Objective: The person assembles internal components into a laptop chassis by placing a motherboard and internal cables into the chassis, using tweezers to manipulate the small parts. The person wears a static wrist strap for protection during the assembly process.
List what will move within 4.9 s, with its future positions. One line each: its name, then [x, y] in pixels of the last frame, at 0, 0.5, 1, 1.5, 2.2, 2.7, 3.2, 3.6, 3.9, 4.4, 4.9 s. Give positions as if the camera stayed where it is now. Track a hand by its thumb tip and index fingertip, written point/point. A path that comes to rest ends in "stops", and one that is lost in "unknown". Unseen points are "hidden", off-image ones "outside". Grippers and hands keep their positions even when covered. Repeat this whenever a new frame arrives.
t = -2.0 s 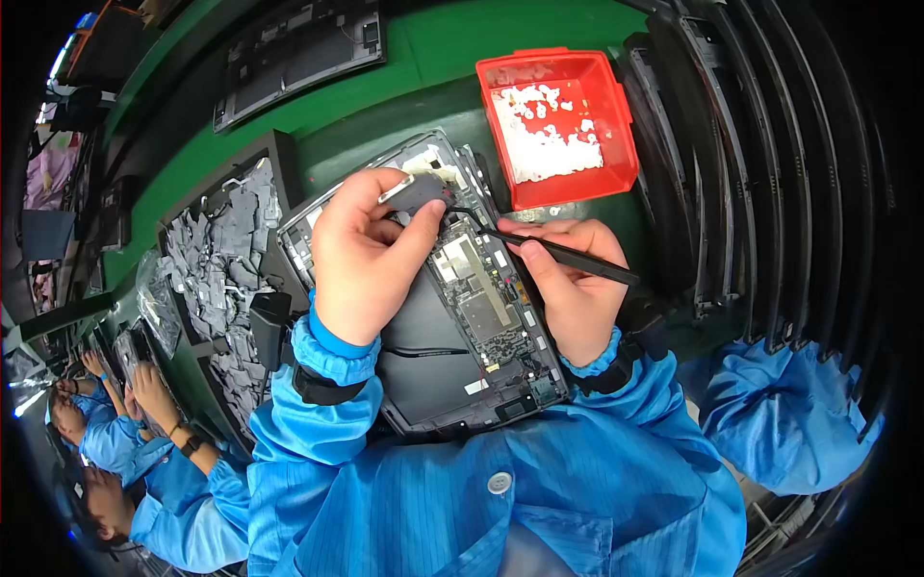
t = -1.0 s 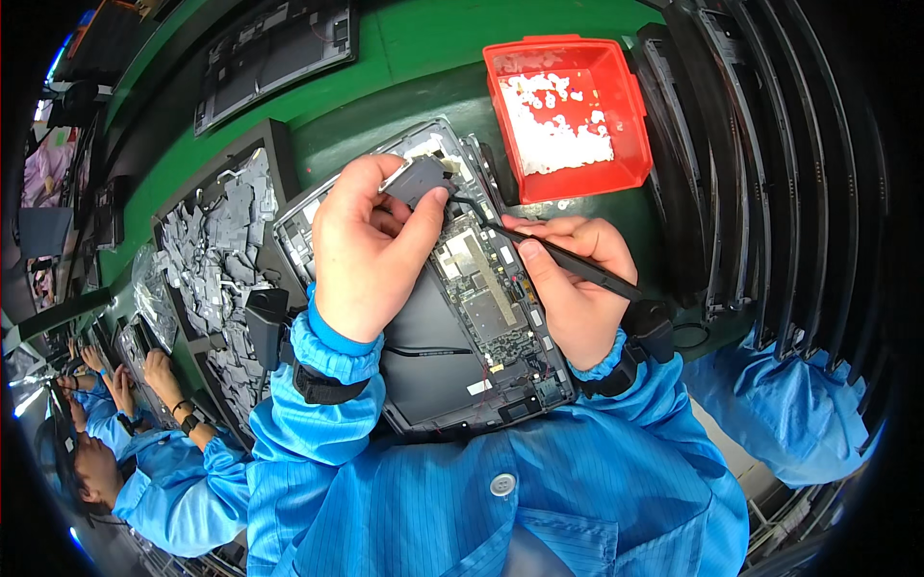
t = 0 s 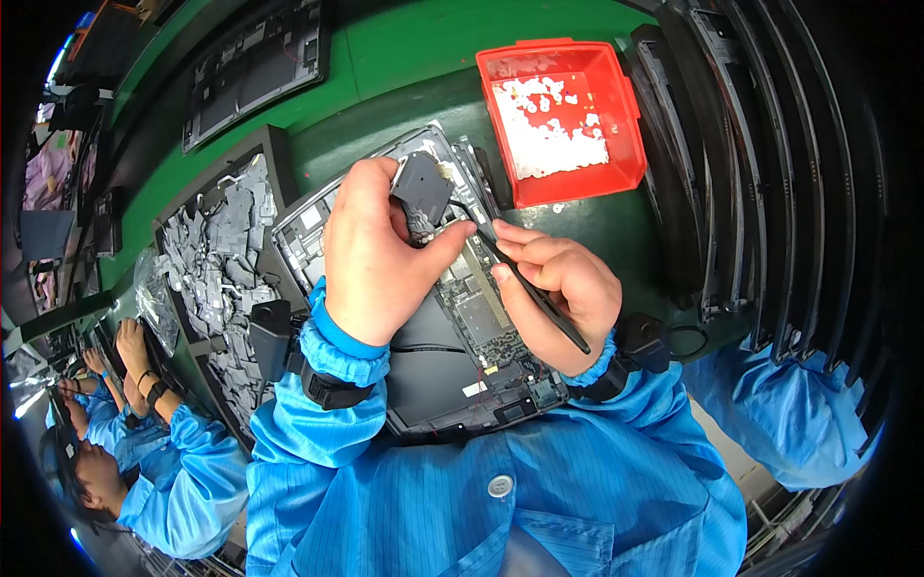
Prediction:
black tweezers: [534, 294] [532, 285] [592, 314] [595, 326] hidden hidden hidden hidden hidden [519, 337] [522, 340]
open gray laptop chassis: [429, 294] [429, 294] [429, 294] [397, 316] outside outside [212, 80] stops
open gray laptop chassis: [254, 74] [254, 74] [254, 74] [254, 74] [235, 79] [204, 55] [319, 249] [419, 265] [420, 274] [432, 282] [432, 282]
small gray speaker module: [422, 186] [430, 179] [400, 198] [400, 198] hidden hidden hidden hidden hidden hidden hidden
left hand: [454, 228]/[400, 179] [451, 224]/[398, 167] [319, 298]/[257, 260] [266, 274]/[287, 262] [219, 92]/[229, 105] [162, 83]/[170, 78] [256, 295]/[258, 247] [381, 325]/[309, 266] [382, 329]/[310, 263] outside outside/[369, 0]
right hand: [500, 266]/[533, 279] [497, 256]/[529, 267] [558, 295]/[557, 286] [547, 307]/[544, 283] outside outside outside outside [510, 322]/[531, 304] [506, 340]/[528, 326] [506, 342]/[529, 324]

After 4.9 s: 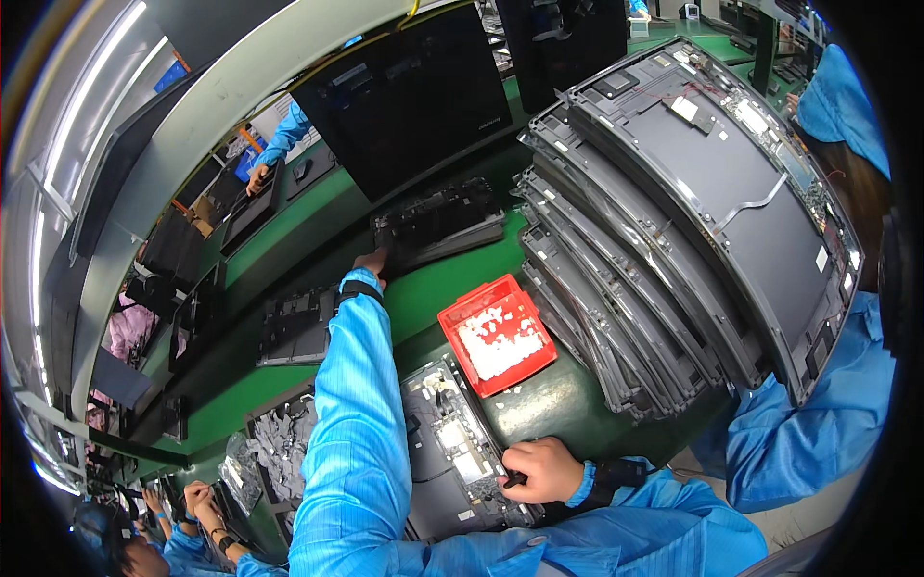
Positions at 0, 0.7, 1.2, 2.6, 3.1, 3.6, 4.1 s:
black tweezers: [514, 480] [526, 479] [535, 478] [573, 452] [559, 476] [561, 478] [558, 494]
open gray laptop chassis: [437, 219] [414, 417] [436, 459] stops
left hand: [384, 252]/[377, 262] [318, 380]/[311, 373] [477, 473]/[481, 454] [494, 491]/[493, 484] [490, 500]/[492, 491] [490, 497]/[489, 492] [498, 510]/[501, 498]
right hand: [503, 484]/[516, 468] [564, 423]/[563, 430] [519, 479]/[519, 473] [541, 467]/[548, 447] [537, 489]/[547, 472] [538, 491]/[549, 473] [531, 501]/[549, 489]

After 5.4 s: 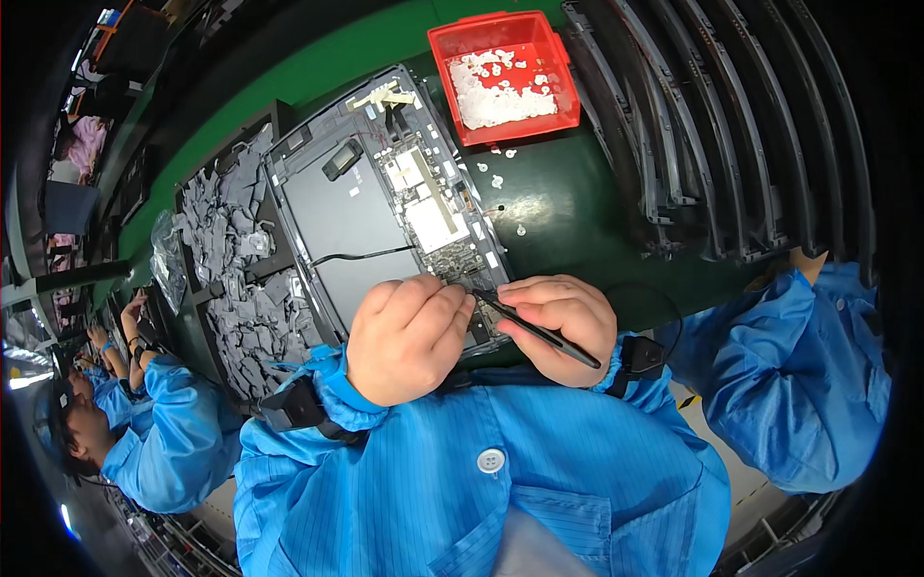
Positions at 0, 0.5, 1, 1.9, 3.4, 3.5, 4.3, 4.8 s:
black tweezers: [540, 330] [553, 312] [558, 255] [498, 184] [512, 173] [510, 174] [490, 199] [484, 201]
small gray speaker module: hidden hidden hidden [315, 67] [343, 70] [343, 72] [349, 79] [352, 77]
left hand: [453, 328]/[466, 300] [235, 177]/[230, 170] [227, 180]/[215, 177] [380, 104]/[371, 87] [393, 118]/[372, 99] [392, 119]/[373, 101] [390, 125]/[368, 105] [412, 143]/[371, 98]
right hand: [499, 325]/[528, 314] [513, 319]/[541, 299] [511, 259]/[538, 233] [462, 179]/[487, 168] [471, 167]/[490, 159] [470, 167]/[489, 159] [450, 181]/[481, 180] [448, 184]/[478, 184]

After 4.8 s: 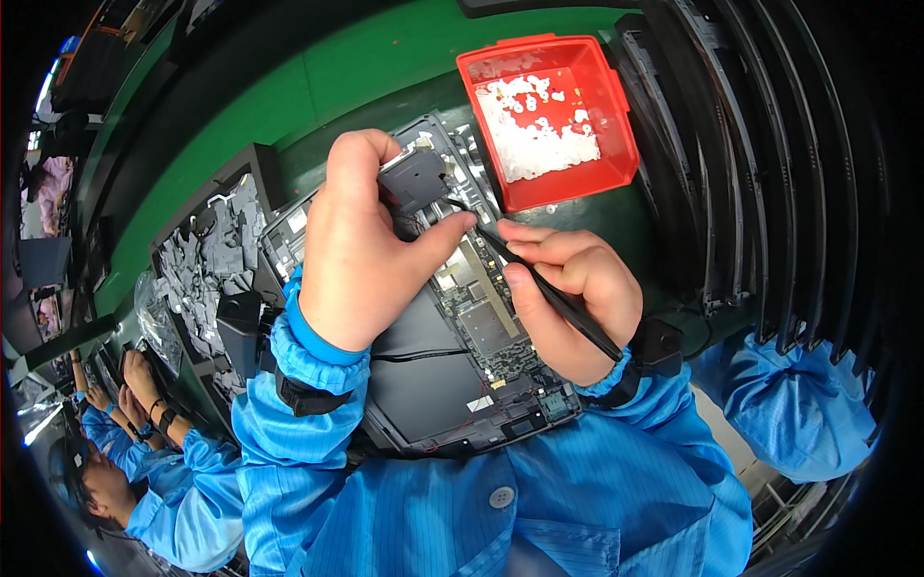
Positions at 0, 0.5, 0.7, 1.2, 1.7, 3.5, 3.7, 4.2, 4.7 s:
black tweezers: [553, 296] [553, 282] [547, 273] [576, 295] [589, 313] [532, 291] [532, 291] [521, 288] [572, 302]
open gray laptop chassis: [430, 300] [430, 300] [430, 300] [424, 308] [430, 330] [120, 200] stops
small gray speaker module: [414, 177] [438, 174] [448, 191] [436, 251] [436, 251] hidden hidden hidden hidden
left hand: [453, 212]/[400, 157] [457, 219]/[400, 138] [454, 218]/[400, 131] [342, 337]/[291, 299] [340, 336]/[300, 299] [403, 43]/[376, 27] [400, 60]/[377, 45] [370, 22]/[349, 35] outside/[249, 15]
right hand: [507, 270]/[547, 277] [506, 258]/[542, 263] [506, 251]/[538, 259] [563, 285]/[546, 252] [564, 300]/[546, 271] [508, 288]/[509, 262] [507, 288]/[509, 263] [491, 292]/[499, 263] [548, 290]/[555, 255]

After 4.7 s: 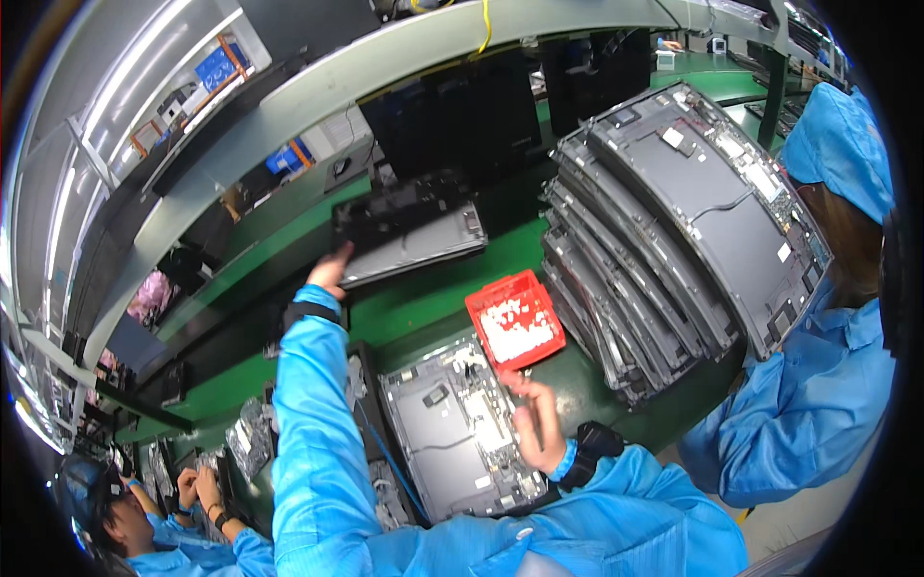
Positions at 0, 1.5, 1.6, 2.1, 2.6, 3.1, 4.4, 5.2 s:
black tweezers: [533, 415] [516, 443] [532, 411] [571, 420] [552, 445] [550, 452] [548, 462] [519, 453]
open gray laptop chassis: [404, 213] [441, 423] stops
left hand: [350, 241]/[341, 253] [496, 445]/[496, 433] [499, 447]/[498, 433] [487, 455]/[491, 445] [491, 460]/[492, 452] [491, 471]/[497, 459] [492, 486]/[500, 465] [494, 488]/[507, 465]
right hand: [516, 411]/[516, 390] [523, 433]/[512, 428] [533, 405]/[526, 395] [539, 429]/[543, 412] [518, 462]/[528, 442] [516, 460]/[528, 447] [516, 465]/[524, 453] [521, 449]/[520, 439]

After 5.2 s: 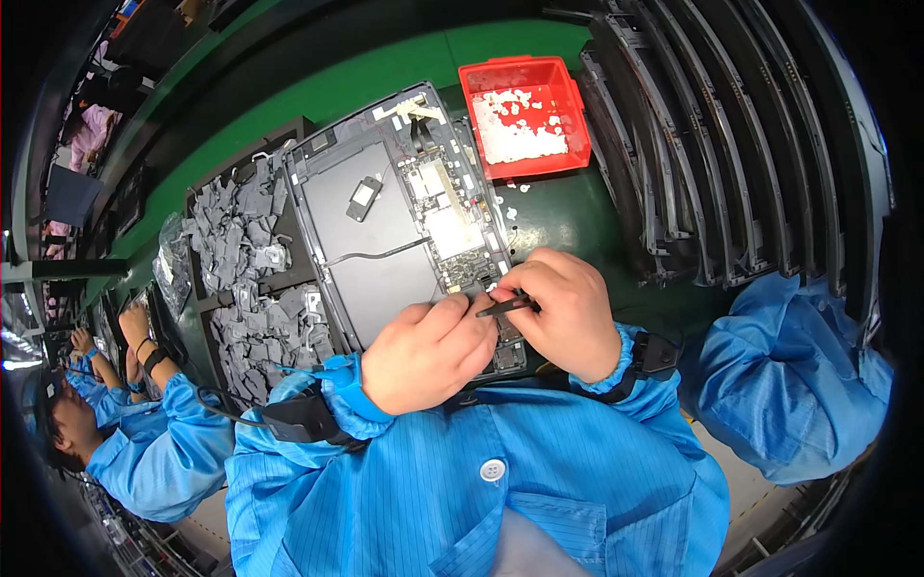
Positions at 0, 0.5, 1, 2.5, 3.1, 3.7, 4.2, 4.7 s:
black tweezers: [505, 306] [495, 287] [532, 114] [546, 335] [550, 222] [547, 141] [500, 200] [506, 212]
small gray speaker module: hidden hidden hidden hidden hidden [327, 146] [386, 141] [361, 126]
left hand: [462, 348]/[486, 320] [468, 353]/[479, 328] [451, 346]/[471, 326] [200, 217]/[197, 207] [208, 213]/[206, 202] [324, 152]/[301, 114] [385, 163]/[390, 122] [365, 130]/[365, 116]
right hand: [509, 300]/[511, 287] [510, 288]/[506, 271] [510, 118]/[531, 114] [519, 330]/[547, 326] unknown

